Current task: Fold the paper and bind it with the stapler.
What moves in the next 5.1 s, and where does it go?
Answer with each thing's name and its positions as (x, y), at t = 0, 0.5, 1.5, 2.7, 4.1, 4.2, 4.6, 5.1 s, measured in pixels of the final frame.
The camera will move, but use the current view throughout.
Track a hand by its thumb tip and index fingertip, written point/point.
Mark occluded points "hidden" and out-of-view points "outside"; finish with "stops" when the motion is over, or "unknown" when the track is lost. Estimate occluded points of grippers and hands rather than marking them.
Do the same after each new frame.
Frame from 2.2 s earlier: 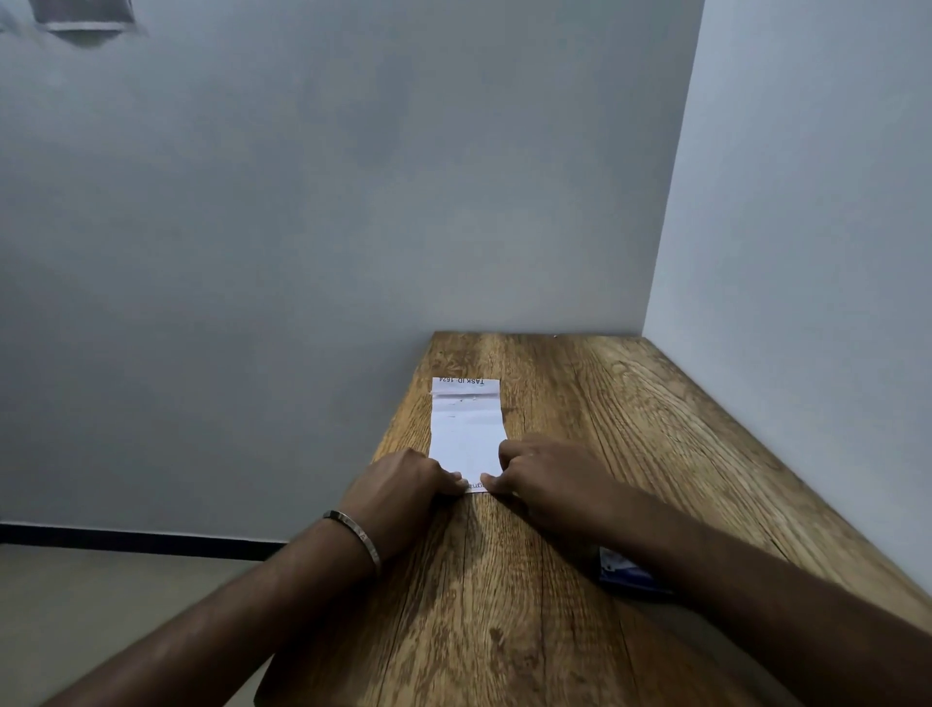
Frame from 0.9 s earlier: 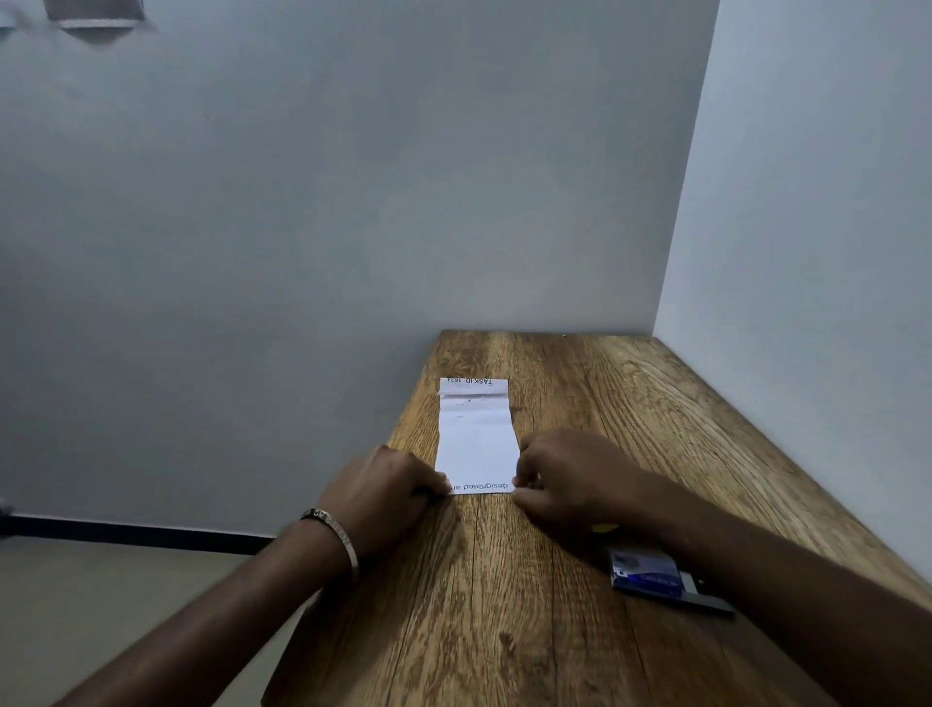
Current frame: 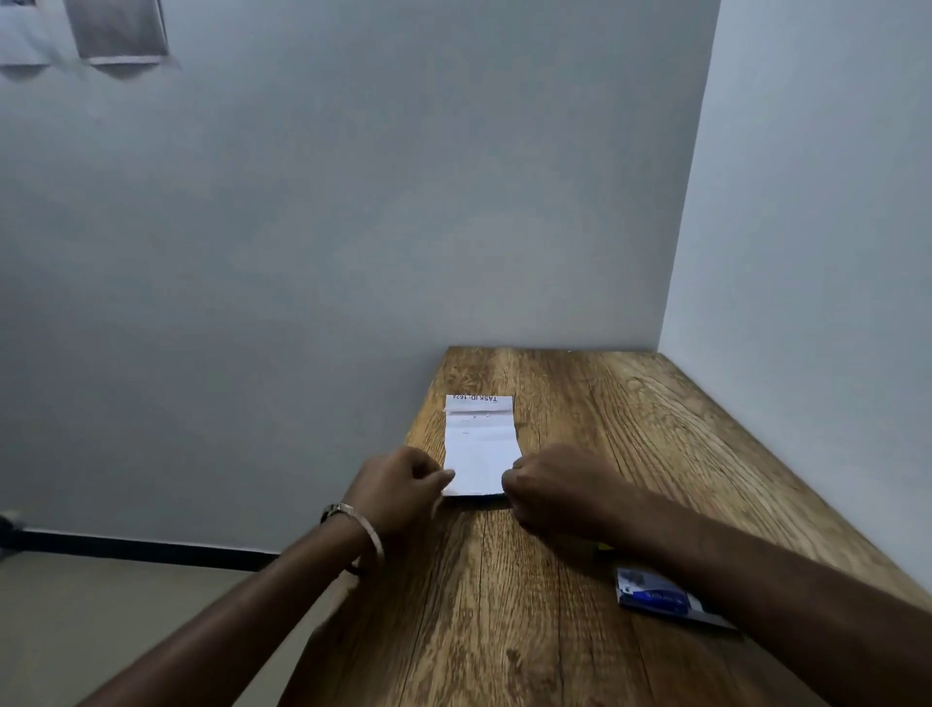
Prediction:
white folded paper: (481, 446) (475, 445) (482, 445) (465, 432) (469, 439) (467, 432) (469, 434) (479, 455)
yellow-tipped metal stapler: hidden hidden (635, 529) (533, 488) (539, 490) (539, 490) (541, 494) (535, 478)
left hand: (451, 470)/(443, 483) (470, 488)/(457, 487) (475, 485)/(475, 486) (488, 472)/(489, 469) stops
right hand: (515, 485)/(531, 496) (517, 490)/(531, 497) (610, 543)/(608, 513) (499, 450)/(492, 485) (501, 452)/(502, 472) (502, 452)/(502, 471) (501, 456)/(503, 474) (524, 417)/(489, 466)

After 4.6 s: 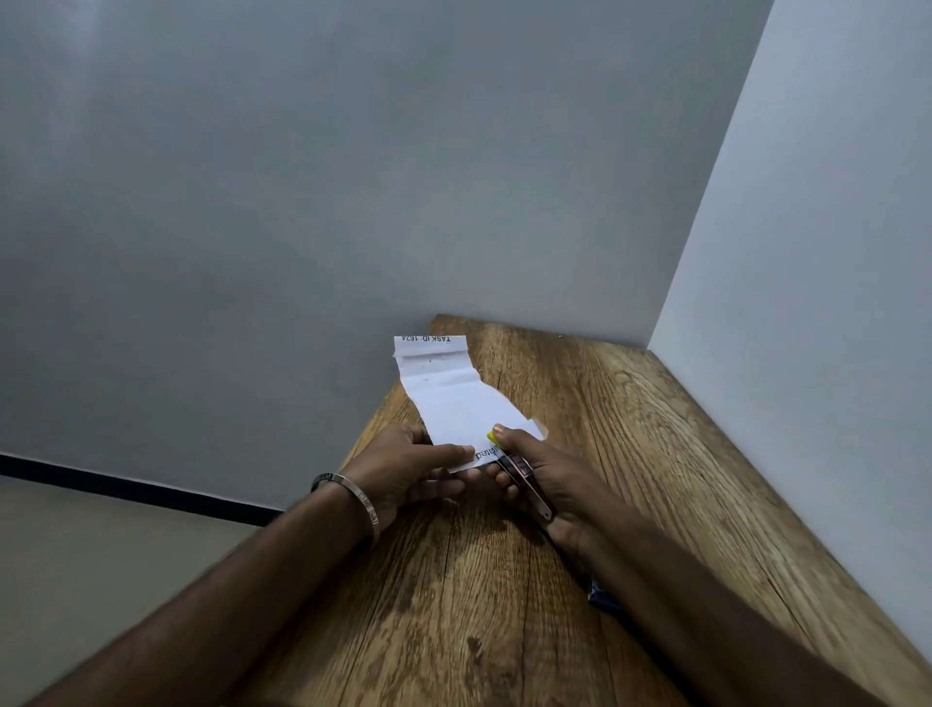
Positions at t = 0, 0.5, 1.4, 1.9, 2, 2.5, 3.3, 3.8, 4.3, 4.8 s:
white folded paper: (453, 405) (460, 428) (454, 427) (459, 428) (461, 426) (462, 428) (467, 437) (473, 440) (466, 429) (444, 377)
yellow-tipped metal stapler: (521, 477) (521, 460) (603, 463) (595, 504) (590, 509) (586, 511) (582, 525) stops
left hand: (474, 453)/(472, 448) (472, 452)/(470, 441) (468, 448)/(465, 441) (468, 450)/(465, 443) (469, 449)/(466, 443) (470, 451)/(467, 445) (467, 467)/(465, 459) (445, 460)/(436, 431) (436, 467)/(445, 460) (415, 402)/(421, 400)
right hand: (485, 432)/(483, 451) (516, 394)/(472, 441) (581, 454)/(567, 451) (571, 523)/(571, 486) (568, 525)/(565, 489) (568, 529)/(566, 494) (515, 472)/(502, 426) (474, 491)/(462, 473) (486, 481)/(480, 466) (455, 412)/(456, 405)

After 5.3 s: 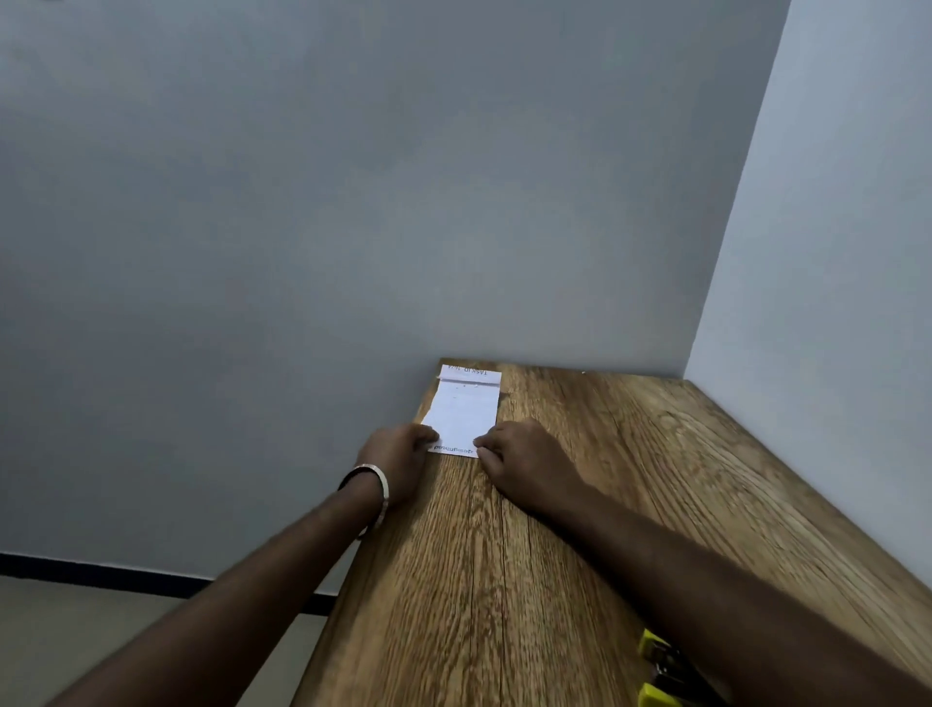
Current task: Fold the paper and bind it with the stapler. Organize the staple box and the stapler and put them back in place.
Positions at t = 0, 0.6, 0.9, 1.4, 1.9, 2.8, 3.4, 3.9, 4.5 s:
small strip of staples: (775, 692) (775, 692) (775, 692) (775, 692) (775, 692) (775, 692) (772, 688) outside outside
left hand: (426, 437)/(434, 432) (426, 439)/(433, 433) (428, 439)/(433, 435) (423, 438)/(433, 426) (471, 478)/(474, 451) outside outside outside outside
right hand: (480, 446)/(480, 452) (483, 446)/(478, 443) (484, 446)/(479, 444) (490, 440)/(481, 406) (556, 480)/(538, 430) outside/(777, 651) (772, 689)/(774, 696) outside outside

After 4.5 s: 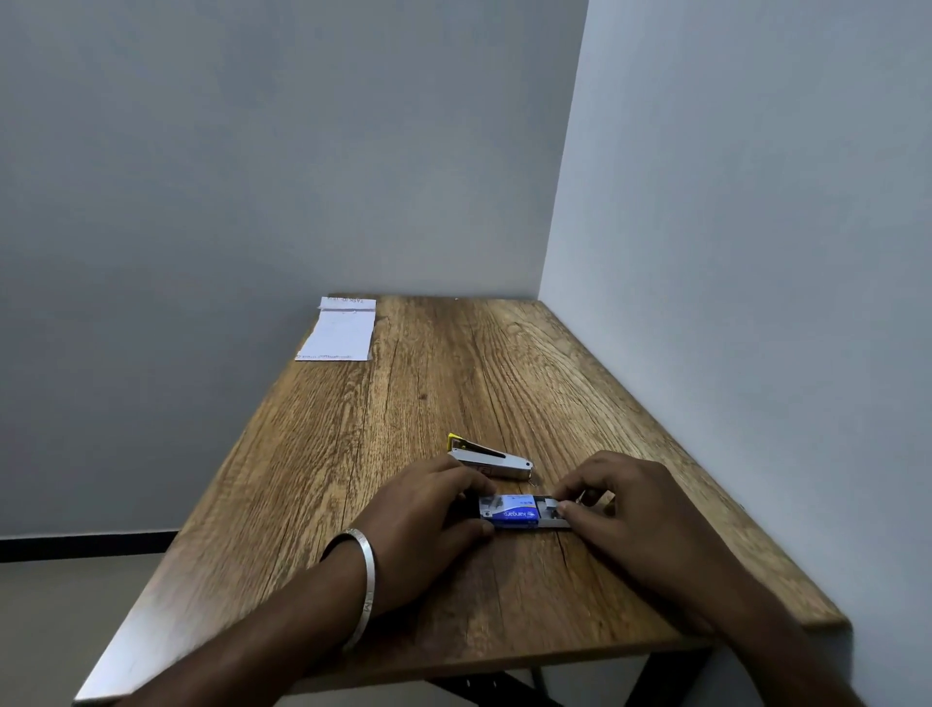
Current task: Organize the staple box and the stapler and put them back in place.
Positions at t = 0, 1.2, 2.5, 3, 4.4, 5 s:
yellow-tipped metal stapler: (489, 459) (489, 459) (489, 459) (489, 459) (485, 465) (500, 443)
blue staple box: (524, 512) (527, 515) (512, 514) (502, 463) (488, 449) (503, 427)
left hand: (493, 520)/(500, 482) (494, 521)/(502, 487) (494, 530)/(496, 480) (485, 470)/(488, 437) (463, 465)/(474, 430) (484, 444)/(482, 414)
right hand: (557, 505)/(550, 501) (568, 528)/(563, 490) (527, 545)/(521, 482) (516, 484)/(505, 449) (509, 473)/(500, 435) (524, 444)/(512, 421)

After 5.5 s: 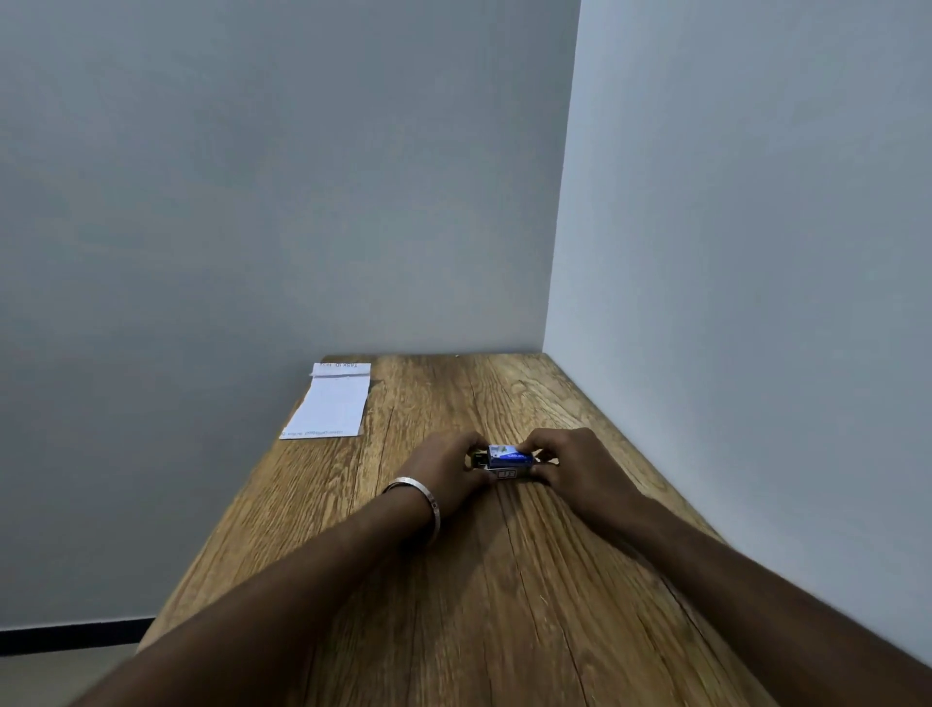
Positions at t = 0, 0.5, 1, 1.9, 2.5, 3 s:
yellow-tipped metal stapler: (508, 468) (492, 399) (490, 373) stops
blue staple box: (510, 455) (494, 391) (491, 366) stops
left hand: (492, 471)/(489, 444) (482, 404)/(477, 387) (480, 376)/(475, 364) (477, 373)/(472, 359) (475, 384)/(452, 360) (451, 454)/(438, 449)
right hand: (527, 472)/(518, 453) (508, 406)/(500, 393) (506, 378)/(497, 367) (504, 376)/(495, 360) (513, 385)/(523, 362) (524, 444)/(522, 454)

